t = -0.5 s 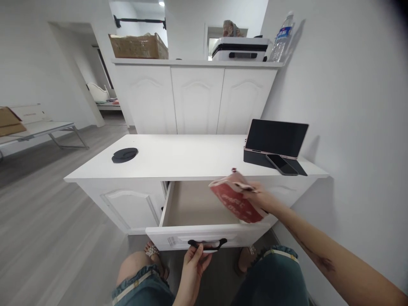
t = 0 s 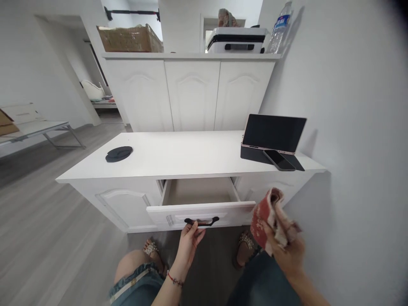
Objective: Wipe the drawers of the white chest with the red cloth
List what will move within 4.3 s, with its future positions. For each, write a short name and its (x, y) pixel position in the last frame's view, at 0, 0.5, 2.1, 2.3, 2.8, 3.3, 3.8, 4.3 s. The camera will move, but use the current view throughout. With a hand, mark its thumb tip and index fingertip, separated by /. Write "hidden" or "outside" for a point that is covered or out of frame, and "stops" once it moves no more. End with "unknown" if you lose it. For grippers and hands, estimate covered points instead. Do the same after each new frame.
red patterned cloth: (271, 221) (247, 212) (179, 201) (195, 200) (234, 196) (203, 185) (238, 194) (227, 254)
white drawer with black handle: (201, 216) (201, 208) (200, 192) (200, 192) (200, 191) (200, 191) (200, 191) (199, 188)
left hand: (198, 224)/(197, 228) (198, 212)/(197, 216) (196, 278)/(199, 280) (197, 237)/(199, 224) (199, 213)/(198, 199) unknown
right hand: (272, 219)/(276, 213) (243, 213)/(243, 205) (173, 209)/(169, 205) unknown

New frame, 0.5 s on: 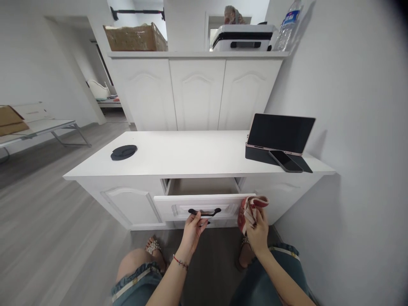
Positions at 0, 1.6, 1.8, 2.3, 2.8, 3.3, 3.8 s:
red patterned cloth: (251, 212) (182, 200) (198, 199) (237, 197) (206, 185) (242, 195) (229, 254)
white drawer with black handle: (205, 207) (203, 192) (203, 192) (203, 191) (203, 191) (203, 190) (203, 187)
left hand: (201, 212)/(200, 215) (199, 277)/(201, 280) (200, 237)/(202, 224) (202, 212)/(201, 199) unknown
right hand: (247, 214)/(247, 205) (175, 208)/(172, 204) unknown

